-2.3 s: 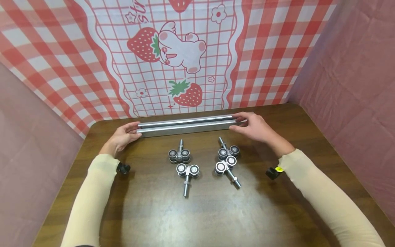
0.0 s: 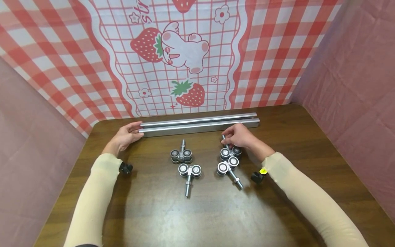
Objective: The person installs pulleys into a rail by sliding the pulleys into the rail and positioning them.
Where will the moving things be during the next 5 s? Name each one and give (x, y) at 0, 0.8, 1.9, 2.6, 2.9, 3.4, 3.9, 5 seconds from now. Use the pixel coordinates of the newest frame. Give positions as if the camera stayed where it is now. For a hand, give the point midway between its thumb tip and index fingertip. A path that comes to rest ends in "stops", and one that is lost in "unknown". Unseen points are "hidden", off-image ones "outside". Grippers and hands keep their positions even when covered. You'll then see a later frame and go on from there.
silver four-wheel pulley with bolt: (230, 151) (230, 149) (230, 145) (229, 144) (226, 139) (225, 137) stops
right hand: (226, 139) (226, 137) (227, 131) (228, 128) stops

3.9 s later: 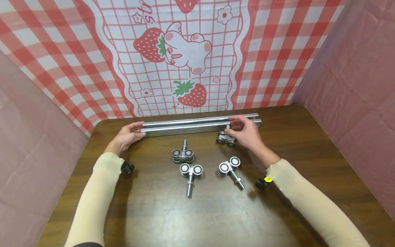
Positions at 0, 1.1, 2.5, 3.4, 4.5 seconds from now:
silver four-wheel pulley with bolt: (226, 137) (225, 137) (248, 121) (268, 112) (268, 112)
right hand: (230, 125) (230, 127) (253, 110) (275, 100) (275, 101)

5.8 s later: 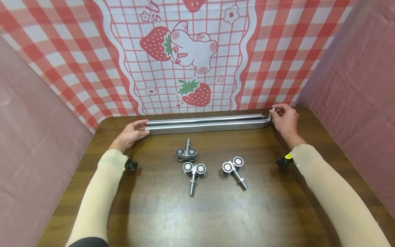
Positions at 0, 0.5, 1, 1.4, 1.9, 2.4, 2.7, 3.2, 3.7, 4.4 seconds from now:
silver four-wheel pulley with bolt: (268, 120) (268, 120) (260, 117) (260, 116) (258, 116) (243, 117) (238, 118) (235, 119) (231, 118) (208, 119)
right hand: (275, 108) (274, 108) (264, 109) (265, 107) (263, 108) (248, 109) (242, 109) (240, 109) (235, 110) (213, 112)

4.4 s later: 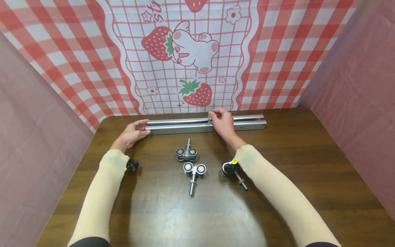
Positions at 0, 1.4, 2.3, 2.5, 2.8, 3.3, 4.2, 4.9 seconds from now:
silver four-wheel pulley with bolt: (209, 119) (174, 120) (156, 121) stops
right hand: (214, 112) (179, 114) (161, 114) (161, 113) (162, 111) (169, 112) (183, 115) (194, 119)

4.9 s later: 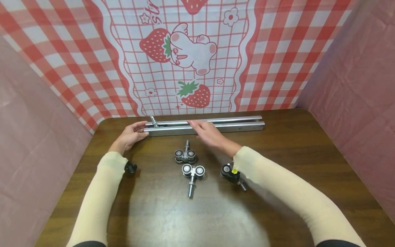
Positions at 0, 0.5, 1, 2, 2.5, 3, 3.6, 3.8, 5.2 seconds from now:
right hand: (193, 120) (201, 125) (206, 141) (222, 164) (229, 180) (235, 187) (243, 194) (245, 193) (244, 186)

